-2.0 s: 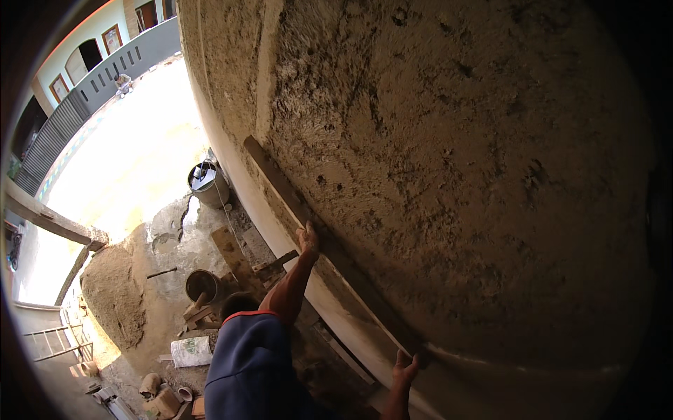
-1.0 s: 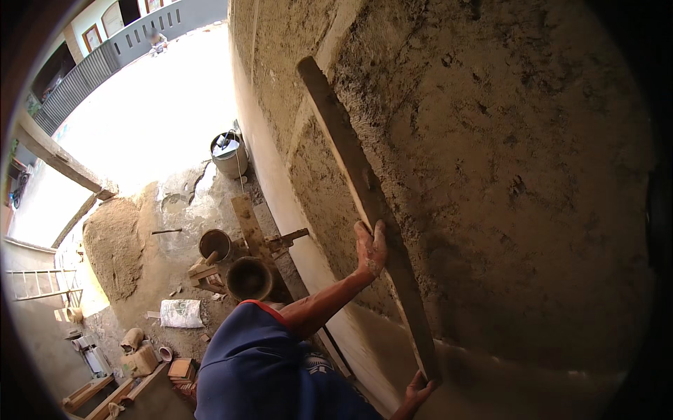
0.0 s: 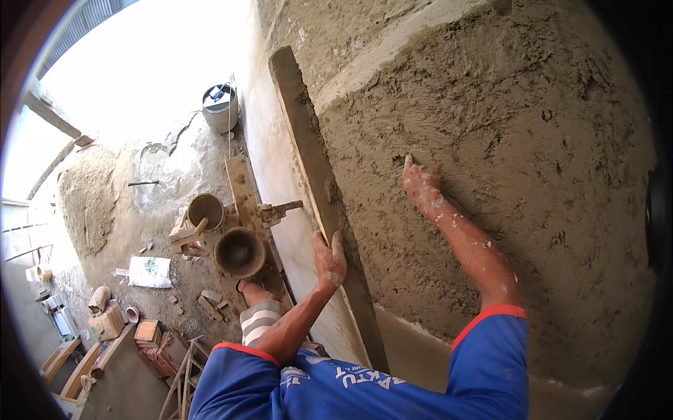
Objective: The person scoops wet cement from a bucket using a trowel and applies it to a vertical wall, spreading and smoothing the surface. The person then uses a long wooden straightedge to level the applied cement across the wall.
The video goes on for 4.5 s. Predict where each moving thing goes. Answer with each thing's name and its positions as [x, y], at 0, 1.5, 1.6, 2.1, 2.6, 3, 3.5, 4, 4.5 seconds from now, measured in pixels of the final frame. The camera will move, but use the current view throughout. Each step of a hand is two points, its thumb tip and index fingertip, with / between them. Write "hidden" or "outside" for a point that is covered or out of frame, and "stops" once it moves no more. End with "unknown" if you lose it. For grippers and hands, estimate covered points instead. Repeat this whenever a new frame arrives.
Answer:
long wooden straightedge: [335, 224] [334, 224] [334, 224] [341, 231] [353, 222] [360, 217] [385, 203] [436, 198] [417, 230]
left hand: [337, 234]/[328, 234] [335, 236]/[328, 238] [336, 235]/[327, 237] [338, 226]/[331, 230] [346, 188]/[336, 194] [353, 177]/[339, 181] [392, 167]/[376, 172] [445, 153]/[424, 156] [433, 203]/[415, 205]
right hand: [411, 180]/[410, 158] [415, 180]/[418, 151] [417, 177]/[418, 150] [389, 236]/[395, 223] [382, 337]/[373, 328] [394, 326]/[389, 319] [409, 332]/[404, 323] [432, 341]/[434, 338] [425, 353]/[427, 351]

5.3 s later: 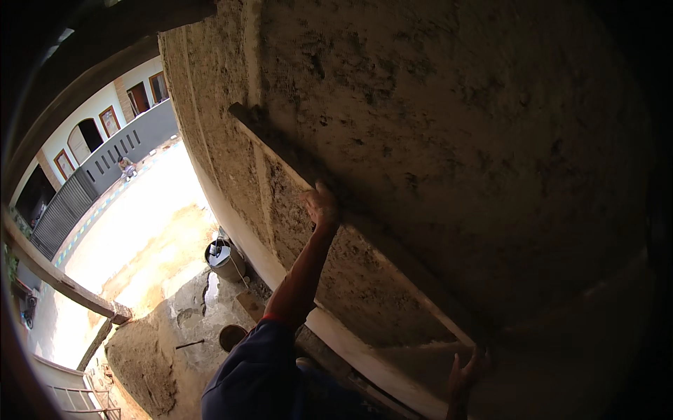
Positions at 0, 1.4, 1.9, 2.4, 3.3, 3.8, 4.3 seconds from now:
long wooden straightedge: [356, 224] [373, 231] [383, 171] [440, 143] [477, 84] [518, 33] [434, 206]
left hand: [321, 181]/[312, 195] [354, 203]/[343, 211] [353, 121]/[337, 130] [343, 30]/[336, 47] [373, 1]/[352, 22] outside [331, 132]/[334, 145]
right hand: [468, 357]/[482, 347] [503, 354]/[514, 348] [529, 336]/[541, 328] [539, 319]/[557, 311] [599, 309]/[618, 300] unknown

